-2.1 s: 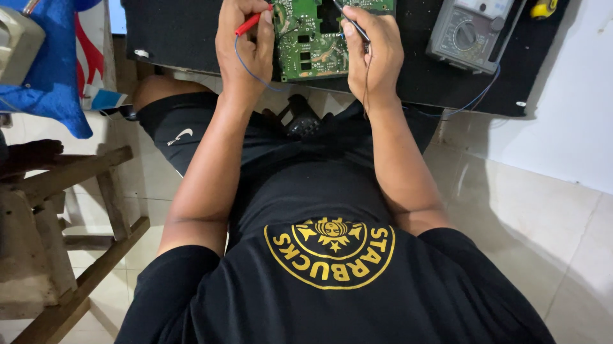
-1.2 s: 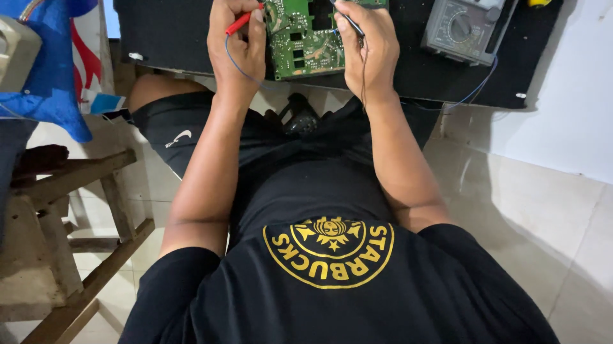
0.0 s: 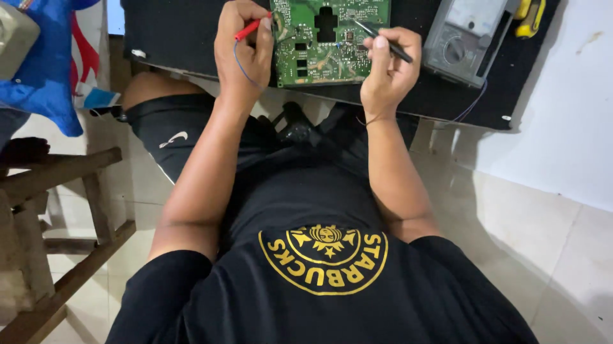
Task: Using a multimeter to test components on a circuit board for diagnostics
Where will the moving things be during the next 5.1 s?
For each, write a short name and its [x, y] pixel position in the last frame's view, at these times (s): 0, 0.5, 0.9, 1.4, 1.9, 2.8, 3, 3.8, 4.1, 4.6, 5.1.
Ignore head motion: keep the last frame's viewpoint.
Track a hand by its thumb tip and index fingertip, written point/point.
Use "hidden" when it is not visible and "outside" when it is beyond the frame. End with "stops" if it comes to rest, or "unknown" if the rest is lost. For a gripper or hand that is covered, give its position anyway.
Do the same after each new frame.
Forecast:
red multimeter probe: [252, 27] [250, 28] [245, 32] [244, 41] [230, 42] [239, 38] stops
black multimeter probe: [385, 42] [399, 48] [406, 46] [409, 50] [406, 53] [406, 43] [404, 34] [399, 32] [404, 34] [401, 45] [401, 36]
left hand: [264, 23]/[262, 15] [264, 26]/[262, 16] [260, 26]/[255, 21] [260, 23]/[259, 6] [240, 21]/[250, 18] [244, 67]/outside outside unknown
right hand: [380, 40]/[385, 33] [386, 45]/[391, 37] [395, 41]/[396, 34] [397, 41]/[397, 32] [395, 43]/[391, 38] [395, 37]/[394, 26] [392, 29]/[393, 18] [387, 28]/[387, 15] [391, 30]/[393, 17] [388, 39]/[389, 27] [391, 30]/[389, 20]

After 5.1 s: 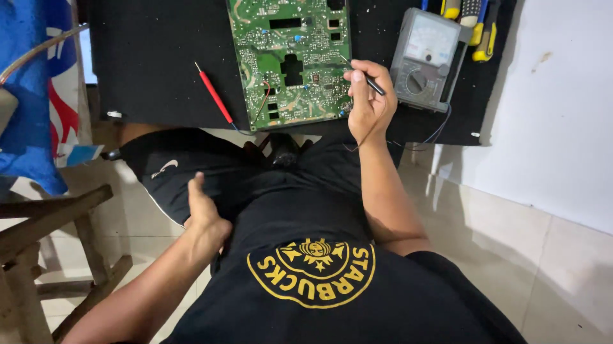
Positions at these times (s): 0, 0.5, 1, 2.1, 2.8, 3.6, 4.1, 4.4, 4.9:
red multimeter probe: [214, 94] [214, 94] [228, 110] [207, 46] [220, 56] [214, 58] stops
black multimeter probe: [368, 79] [375, 88] [378, 92] [375, 83] [365, 79] stops
left hand: [194, 176]/[203, 215] [208, 178]/[201, 161] [218, 107]/[228, 100] [221, 52]/[216, 34] [230, 56]/[229, 51] [232, 62]/[230, 57] [233, 63]/[226, 58] stops
right hand: [358, 75]/[356, 66] [366, 80]/[365, 73] [371, 83]/[367, 88] [366, 76]/[364, 66] [358, 77]/[359, 68] [359, 75]/[362, 66] [358, 74]/[360, 67] [357, 74]/[359, 68] [357, 75]/[355, 71]

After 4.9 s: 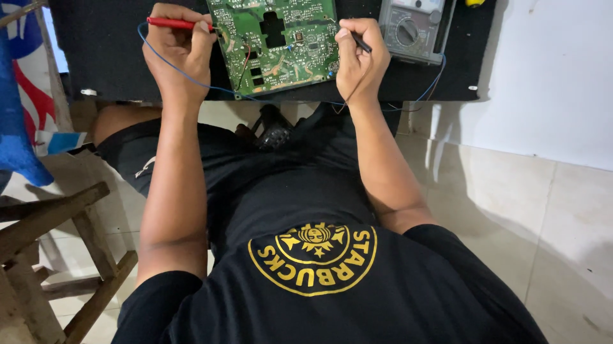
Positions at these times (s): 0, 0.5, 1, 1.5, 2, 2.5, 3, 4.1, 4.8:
red multimeter probe: [178, 23] [178, 23] [177, 24] [176, 25] [178, 23] [179, 23] [194, 27] hidden hidden
black multimeter probe: [355, 38] [355, 36] [357, 38] [356, 38] [348, 39] [347, 39] [345, 40] [332, 51] [337, 52]
left hand: [201, 26]/[193, 20] [201, 25]/[193, 18] [201, 24]/[193, 19] [200, 26]/[196, 22] [201, 24]/[198, 19] [201, 24]/[201, 21] [201, 24]/[200, 22] [206, 19]/[197, 45] [204, 17]/[199, 49]
right hand: [344, 33]/[342, 28] [344, 34]/[343, 27] [345, 35]/[344, 28] [346, 36]/[343, 30] [334, 37]/[332, 29] [334, 35]/[331, 28] [331, 38]/[330, 27] [316, 49]/[316, 42] [322, 50]/[321, 46]

